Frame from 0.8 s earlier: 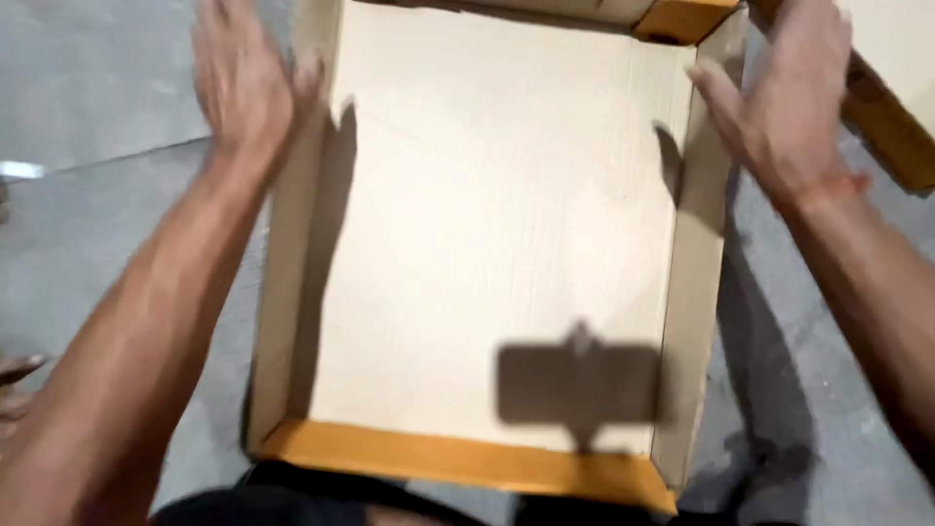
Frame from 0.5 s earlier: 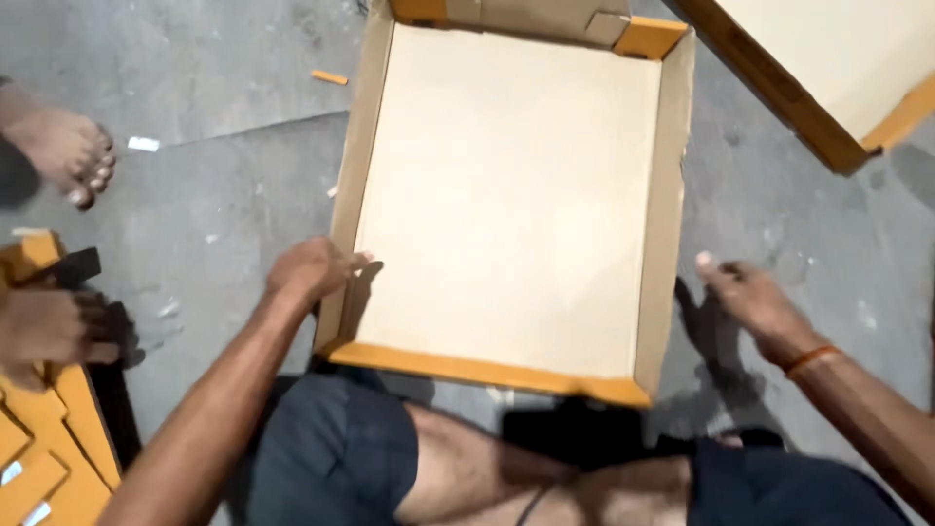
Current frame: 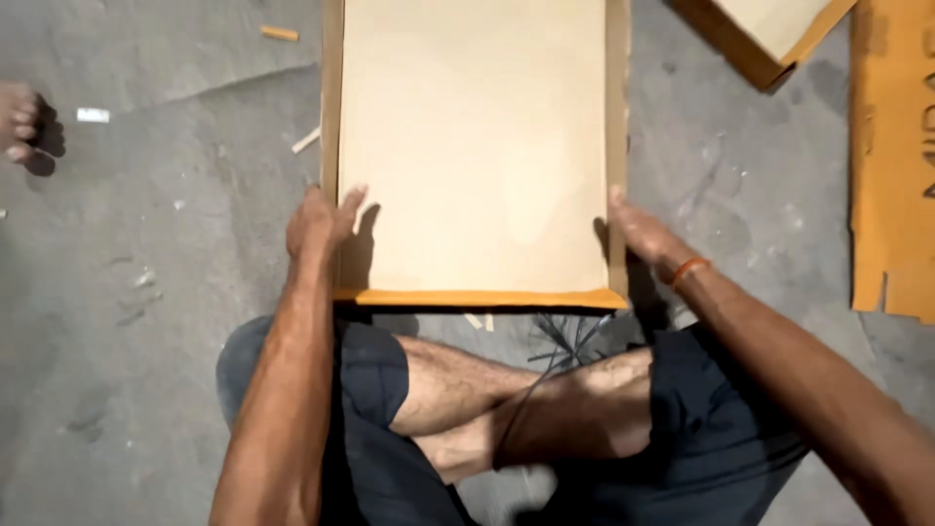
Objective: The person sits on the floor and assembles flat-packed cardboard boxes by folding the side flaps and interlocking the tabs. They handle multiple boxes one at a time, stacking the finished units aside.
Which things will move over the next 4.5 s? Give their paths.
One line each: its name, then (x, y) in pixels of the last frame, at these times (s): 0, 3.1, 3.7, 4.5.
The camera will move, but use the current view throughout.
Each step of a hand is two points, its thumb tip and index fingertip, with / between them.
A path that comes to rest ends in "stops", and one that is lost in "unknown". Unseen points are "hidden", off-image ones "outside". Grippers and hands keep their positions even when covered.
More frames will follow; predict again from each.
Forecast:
left hand: (357, 184)/(319, 196) (439, 216)/(415, 168) (399, 164)/(361, 149) (336, 101)/(330, 84)
right hand: (615, 188)/(598, 215) outside (862, 366)/(878, 344) outside

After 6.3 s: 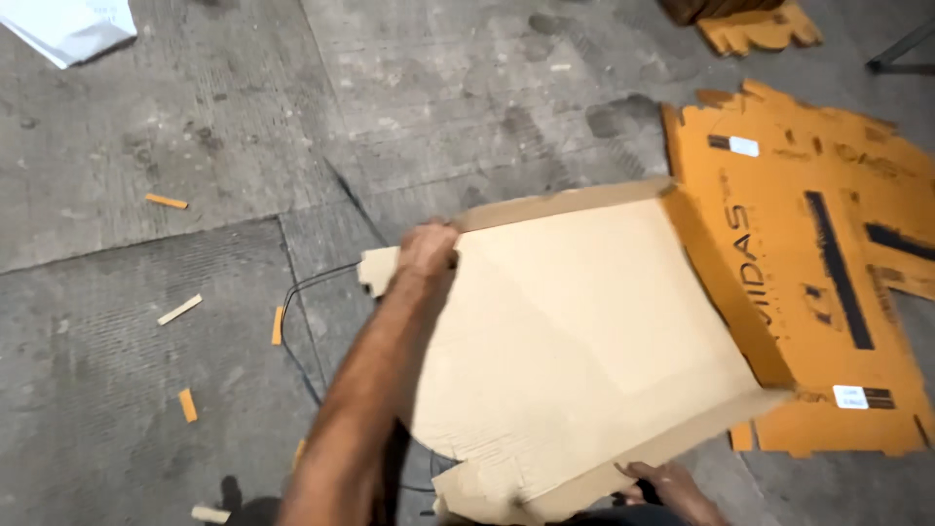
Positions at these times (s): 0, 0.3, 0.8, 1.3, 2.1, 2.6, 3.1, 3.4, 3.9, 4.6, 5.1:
orange cardboard box with rounded flap: (570, 343) (449, 348) (343, 342) (301, 389) (270, 448) (266, 459) (260, 475) (266, 457) (266, 450) (276, 451) (245, 461)
left hand: (447, 256)/(453, 242) (278, 285)/(273, 271) (209, 398)/(219, 393) (229, 418)/(215, 418) (231, 426)/(238, 418) (236, 423)/(242, 416) (241, 424)/(247, 419) (242, 423)/(245, 416) (279, 427)/(233, 457) (256, 450)/(242, 453) (253, 436)/(238, 425)
right hand: (632, 470)/(631, 464) (583, 366)/(582, 385) (518, 334)/(524, 325) (517, 343)/(521, 337) (497, 354)/(495, 353) (495, 355)/(493, 352) (493, 426)/(498, 368) (505, 422)/(494, 378) (485, 363)/(500, 361) (455, 356)/(491, 338) (507, 396)/(480, 373)

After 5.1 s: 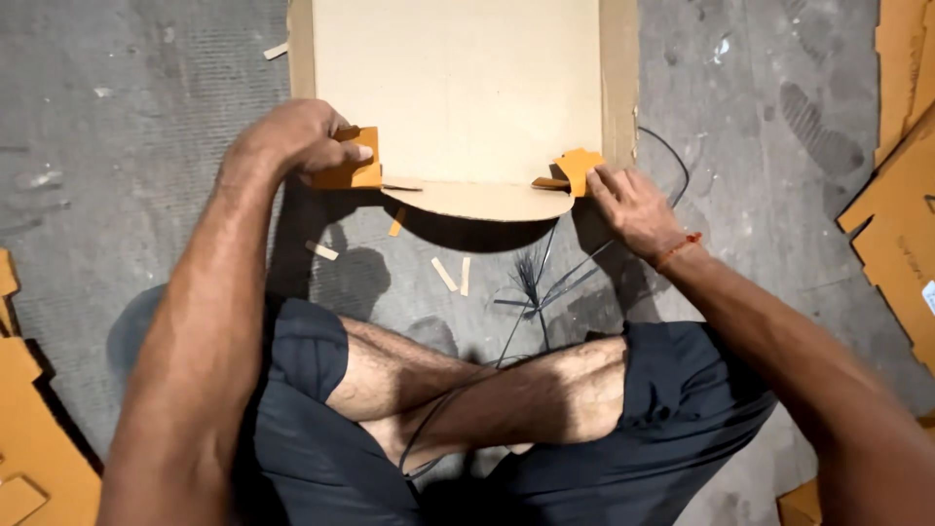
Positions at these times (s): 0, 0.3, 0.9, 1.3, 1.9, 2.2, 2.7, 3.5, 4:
orange cardboard box with rounded flap: (460, 85) (466, 90) (471, 94) (479, 101) (479, 106) (495, 110) (499, 109) (482, 86) (471, 93)
left hand: (364, 159)/(344, 149) (370, 162)/(346, 153) (376, 163)/(354, 150) (386, 173)/(359, 148) (396, 144)/(378, 146) (402, 157)/(383, 145) (389, 143)/(387, 134) (354, 173)/(355, 171) (370, 162)/(373, 160)
right hand: (610, 206)/(592, 173) (605, 198)/(592, 174) (592, 204)/(590, 184) (607, 196)/(607, 183) (570, 228)/(585, 192) (580, 218)/(580, 187) (392, 201)/(391, 180) (391, 182)/(390, 178) (391, 170)/(406, 171)

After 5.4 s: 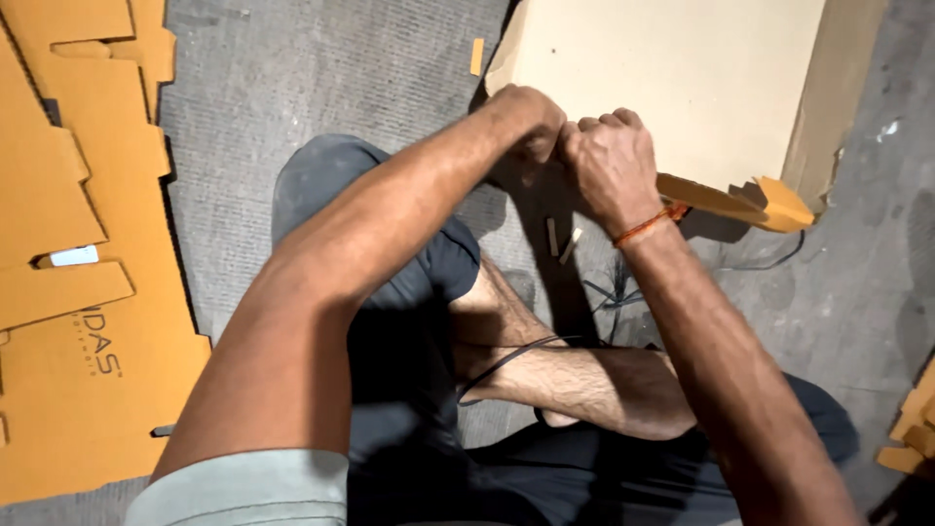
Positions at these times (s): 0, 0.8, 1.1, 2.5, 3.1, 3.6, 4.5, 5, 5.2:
orange cardboard box with rounded flap: (672, 85) (670, 91) (668, 94) (605, 93) (598, 97) (586, 92) (580, 97) (600, 120) (588, 122)
left hand: (528, 165)/(530, 160) (522, 158)/(532, 144) (549, 127)/(551, 118) (652, 229)/(645, 219) (673, 220)/(650, 216) (663, 211)/(638, 206) (642, 190)/(625, 177) (635, 210)/(642, 210) (643, 200)/(647, 199)
right hand: (573, 143)/(580, 143) (579, 146)/(580, 135) (597, 168)/(605, 142) (698, 226)/(702, 214) (717, 206)/(716, 197) (685, 216)/(683, 202) (678, 233)/(692, 218) (674, 249)/(747, 180) (692, 264)/(701, 252)

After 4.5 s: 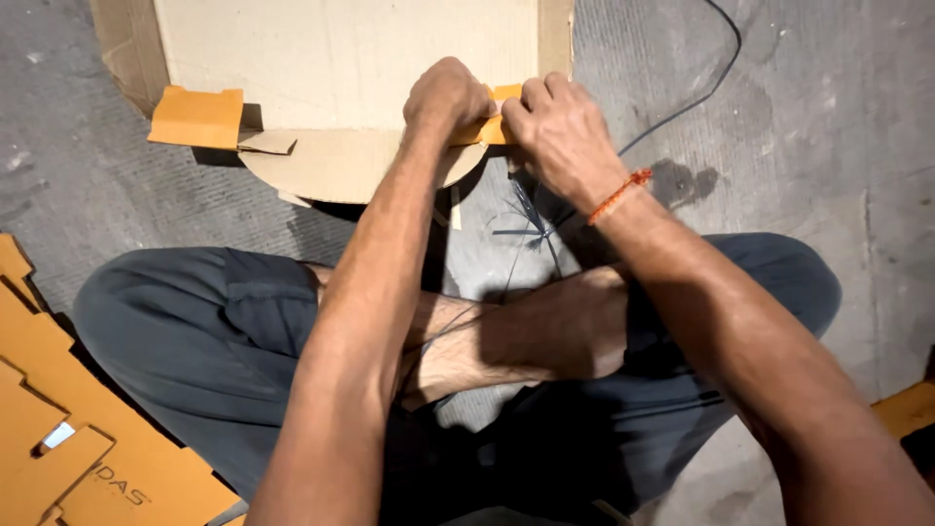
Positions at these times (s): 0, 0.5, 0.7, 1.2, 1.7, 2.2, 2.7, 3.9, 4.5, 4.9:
orange cardboard box with rounded flap: (348, 66) (364, 79) (364, 85) (373, 90) (381, 85) (374, 90) (373, 88) (360, 86) (361, 83) (402, 71)
left hand: (490, 106)/(470, 103) (472, 137)/(479, 133) (475, 123)/(477, 120) (524, 153)/(517, 128) (547, 114)/(549, 112) (529, 132)/(527, 135) (513, 114)/(497, 140) (489, 107)/(485, 111) (424, 234)/(389, 198) (407, 195)/(422, 174)
right hand: (524, 135)/(523, 114) (524, 155)/(533, 47) (558, 158)/(559, 141) (561, 187)/(544, 176) (562, 204)/(544, 186) (559, 145)/(578, 141) (536, 97)/(565, 90) (531, 147)/(524, 126) (535, 170)/(527, 142) (560, 156)/(555, 135)

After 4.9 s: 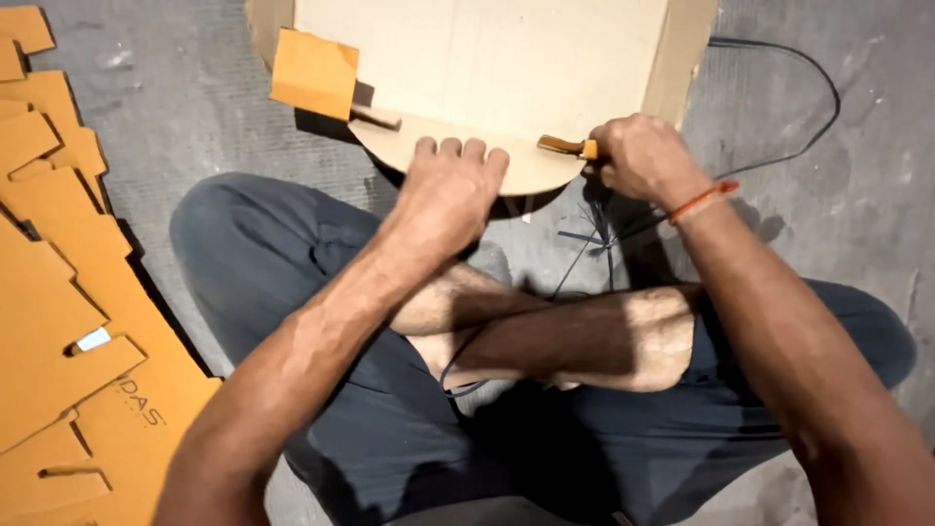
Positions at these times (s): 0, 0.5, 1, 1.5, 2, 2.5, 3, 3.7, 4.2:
orange cardboard box with rounded flap: (475, 66) (477, 41) (476, 5) outside outside outside outside outside outside
left hand: (463, 184)/(480, 166) (497, 149)/(466, 120) (477, 107)/(452, 92) (526, 141)/(522, 128) (496, 130)/(506, 133) (506, 138)/(515, 143) (506, 153)/(522, 145) (489, 149)/(507, 117) (513, 152)/(512, 148)
right hand: (607, 170)/(606, 150) (598, 152)/(591, 143) (583, 130)/(575, 119) (550, 111)/(544, 70) (535, 112)/(561, 101) (520, 112)/(558, 107) (501, 137)/(538, 132) (539, 153)/(544, 144) (544, 161)/(546, 146)

